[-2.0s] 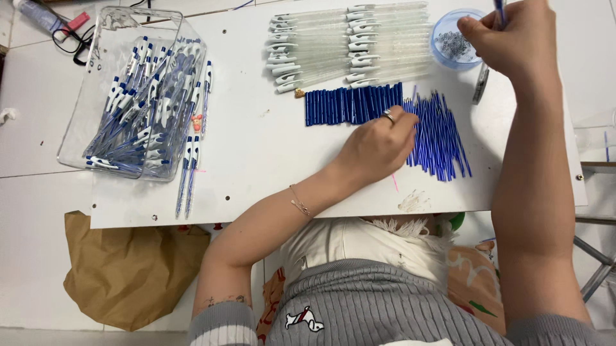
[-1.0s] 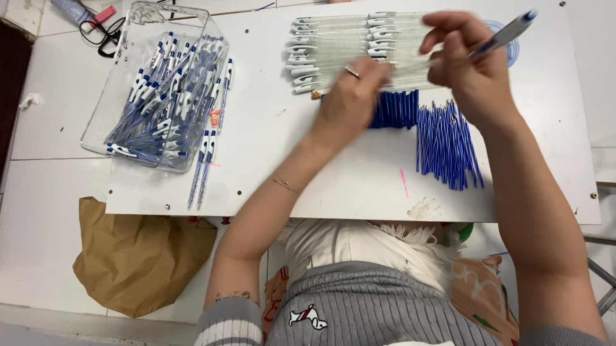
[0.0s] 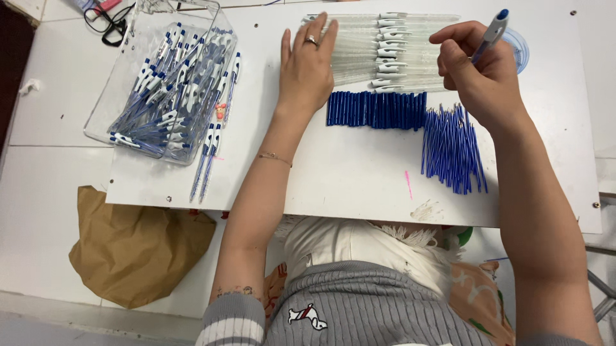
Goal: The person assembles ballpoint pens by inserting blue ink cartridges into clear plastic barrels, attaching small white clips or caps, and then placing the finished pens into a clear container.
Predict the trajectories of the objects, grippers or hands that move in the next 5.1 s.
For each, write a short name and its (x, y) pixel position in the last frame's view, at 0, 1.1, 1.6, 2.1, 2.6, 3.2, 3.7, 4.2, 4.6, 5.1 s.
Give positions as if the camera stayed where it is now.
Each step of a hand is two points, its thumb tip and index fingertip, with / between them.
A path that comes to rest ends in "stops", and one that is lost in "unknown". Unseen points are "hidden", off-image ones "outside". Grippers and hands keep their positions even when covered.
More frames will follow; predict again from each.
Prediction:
blue and white ballpoint pen: (482, 48) (505, 67) (453, 95) (475, 94) (444, 88) (444, 86) (475, 65) (467, 67) (447, 79) (472, 61)
clear-barrel pen with white clip: (210, 163) (329, 75) (394, 82) (395, 81) (405, 64) (409, 63) (453, 31) (441, 39) (422, 56) (466, 52)
dark blue pen plunger: hidden hidden hidden hidden (363, 35) (369, 42) (327, 11) (337, 105) hidden hidden
left hand: (311, 61)/(330, 21) (304, 20)/(311, 9) (374, 30)/(378, 20) (363, 30)/(362, 17) (350, 21)/(348, 11) (361, 25)/(353, 19) (319, 25)/(310, 29) (350, 104)/(352, 107) (350, 76)/(358, 72) (389, 94)/(400, 103)
right hand: (447, 43)/(435, 45) (497, 37)/(436, 61) (410, 75)/(409, 78) (445, 57)/(425, 62) (414, 64)/(411, 70) (412, 65)/(413, 65) (451, 39)/(456, 37) (439, 44)/(446, 46) (426, 49)/(426, 51) (506, 39)/(476, 28)

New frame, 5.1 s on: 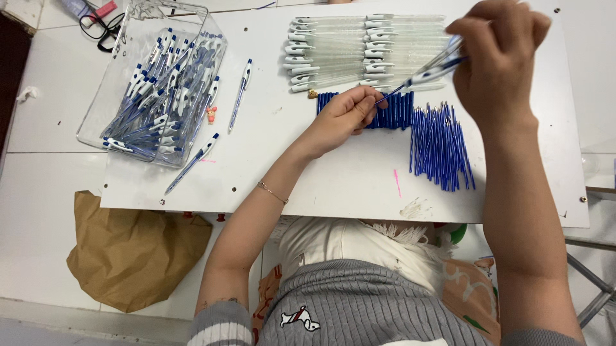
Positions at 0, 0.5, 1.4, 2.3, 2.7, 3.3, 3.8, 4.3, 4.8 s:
blue and white ballpoint pen: (450, 64) (461, 53) (513, 76) (488, 53) (485, 60) (422, 76) (335, 39) (401, 33) (438, 72)
clear-barrel pen with white clip: (443, 56) (442, 61) (505, 86) (470, 31) (485, 28) (398, 52) (329, 31) hidden hidden
clear-barrel pen with white clip: (240, 95) (240, 95) (240, 95) (240, 95) (240, 95) (240, 95) (240, 95) (236, 46) (355, 63)
thin blue ink refill: (393, 93) (386, 78) (374, 70) (357, 63) (420, 140) hidden hidden hidden hidden
left hand: (373, 98)/(384, 106) (363, 92)/(375, 100) (357, 89)/(365, 95) (344, 74)/(350, 68) (416, 151)/(426, 150) (354, 154)/(334, 131) (246, 129)/(232, 112) (237, 75)/(236, 58) (355, 73)/(360, 51)
right hand: (482, 42)/(452, 32) (462, 56)/(436, 35) (511, 107)/(530, 104) (498, 49)/(476, 28) (486, 35)/(488, 34) (409, 58)/(409, 50) (348, 35)/(336, 34) (371, 13)/(347, 39) (385, 53)/(389, 51)

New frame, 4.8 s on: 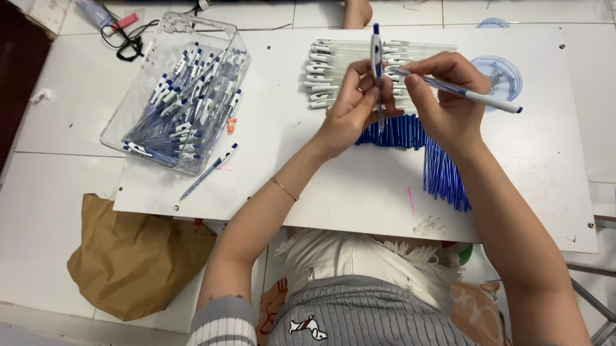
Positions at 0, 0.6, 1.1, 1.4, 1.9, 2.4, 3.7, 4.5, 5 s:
blue and white ballpoint pen: (458, 90) (428, 120) (471, 78) (484, 80) (449, 79) (392, 111) (497, 73) (518, 54) (461, 67)
clear-barrel pen with white clip: (378, 79) (385, 79) (397, 85) (394, 89) (353, 100) (353, 57) (465, 71) (512, 98) (457, 41)
dark blue pen plunger: hidden hidden (428, 54) (426, 63) (402, 99) (383, 124) hidden hidden hidden
thin blue ink refill: hidden hidden hidden hidden hidden hidden (424, 78) (429, 161) hidden
left hand: (378, 89)/(383, 69) (384, 95)/(388, 80) (385, 99)/(399, 89) (383, 96)/(403, 80) (354, 68)/(361, 54) (323, 46)/(331, 39) (396, 110)/(403, 115) (445, 185)/(408, 188) (243, 164)/(239, 159)
right hand: (410, 71)/(413, 70) (395, 84)/(401, 92) (423, 57)/(415, 60) (435, 51)/(431, 55) (412, 73)/(411, 71) (386, 112)/(376, 98) (468, 28)/(470, 53) (509, 55)/(531, 76) (447, 44)/(437, 50)

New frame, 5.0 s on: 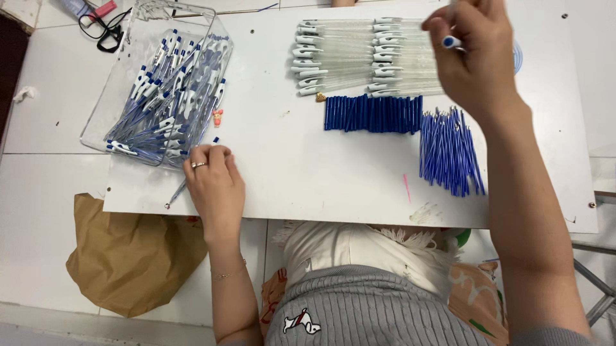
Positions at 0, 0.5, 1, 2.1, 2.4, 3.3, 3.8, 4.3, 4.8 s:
blue and white ballpoint pen: (456, 43) (391, 35) (372, 29) (487, 51) (453, 85) (472, 48) (437, 47) (390, 88) (445, 55)
clear-barrel pen with white clip: (450, 14) (353, 33) (337, 37) hidden hidden hidden hidden hidden hidden
clear-barrel pen with white clip: (193, 173) (203, 176) (205, 174) (361, 45) (377, 61) (369, 88) (336, 83) (331, 80) (410, 48)
dark blue pen plunger: hidden hidden hidden hidden hidden (411, 56) (406, 82) (376, 110) hidden
left hand: (231, 159)/(227, 154) (215, 168)/(216, 157) (216, 167)/(218, 156) (368, 54)/(376, 26) (382, 72)/(388, 44) (366, 93)/(399, 58) (346, 55)/(363, 38) (315, 42)/(318, 33) (362, 71)/(373, 64)
right hand: (440, 18)/(430, 26) (360, 31)/(362, 29) (345, 41)/(344, 31) (484, 16)/(425, 35) (424, 52)/(397, 65) (421, 41)/(417, 46) (414, 52)/(408, 54) (377, 90)/(381, 93) (403, 52)/(399, 46)

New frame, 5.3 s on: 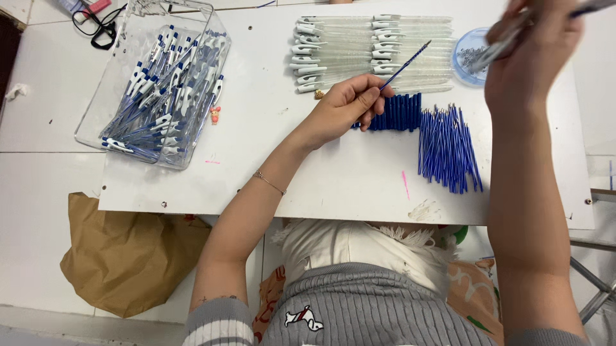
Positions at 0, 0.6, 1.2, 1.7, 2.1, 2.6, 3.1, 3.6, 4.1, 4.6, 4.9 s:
blue and white ballpoint pen: (549, 24) (489, 54) (510, 33) (509, 9) (394, 6) (360, 47) (360, 59) (352, 66) (365, 46) (449, 55) (425, 72)
clear-barrel pen with white clip: (505, 40) (495, 93) (516, 60) (515, 11) (380, 39) (332, 58) (336, 61) (332, 61) hidden hidden hidden
clear-barrel pen with white clip: (210, 109) (210, 109) (210, 109) (210, 109) (204, 110) (199, 113) (206, 119) (227, 102) (282, 66) (348, 62) (350, 66)
thin blue ink refill: (404, 66) (358, 64) (420, 143) (410, 155) stops
left hand: (379, 89)/(392, 95) (344, 88)/(335, 102) (430, 160)/(414, 169) (258, 92)/(254, 80) (218, 123)/(220, 107) (211, 114)/(207, 99) (212, 114)/(216, 108) (238, 101)/(240, 94) (291, 72)/(295, 61) (346, 49)/(363, 28) (348, 54)/(363, 36)
right hand: outside/(528, 22) (451, 69)/(465, 79) (507, 51)/(523, 74) (500, 16)/(501, 32) (375, 11)/(375, 25) (334, 55)/(351, 49) (344, 67)/(352, 58) (353, 64)/(340, 62) (367, 45)/(356, 42) (432, 42)/(415, 41) (398, 61)/(388, 61)

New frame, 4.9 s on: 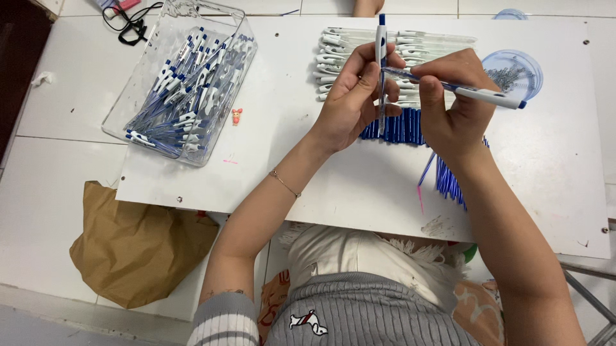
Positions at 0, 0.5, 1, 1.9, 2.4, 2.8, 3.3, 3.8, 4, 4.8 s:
blue and white ballpoint pen: (454, 87) (423, 119) (494, 55) (441, 85) (422, 91) (419, 93) (386, 135) (545, 53) (555, 45) (486, 107)
clear-barrel pen with white clip: (381, 77) (383, 74) (401, 100) (345, 95) (357, 111) (362, 111) (371, 97) (459, 77) (469, 65) (481, 102)
dark blue pen plunger: hidden hidden (433, 72) (415, 120) hidden hidden hidden hidden hidden hidden
thin blue ink refill: hidden hidden hidden hidden hidden hidden hidden (405, 125) (418, 103) (409, 67)
left hand: (378, 65)/(393, 49) (382, 68)/(392, 60) (398, 93)/(423, 67) (363, 75)/(365, 82) (353, 141)/(361, 120) (364, 136)/(366, 119) (355, 56)/(361, 62) (409, 108)/(426, 123) (407, 101)/(423, 121) (396, 89)/(400, 95)
right hand: (429, 75)/(417, 74) (406, 87)/(402, 88) (438, 50)/(436, 61) (416, 106)/(424, 100) (419, 103)/(421, 96) (413, 103)/(413, 93) (377, 118)/(363, 113) (507, 29)/(488, 47) (523, 15)/(510, 45) (451, 116)/(484, 133)

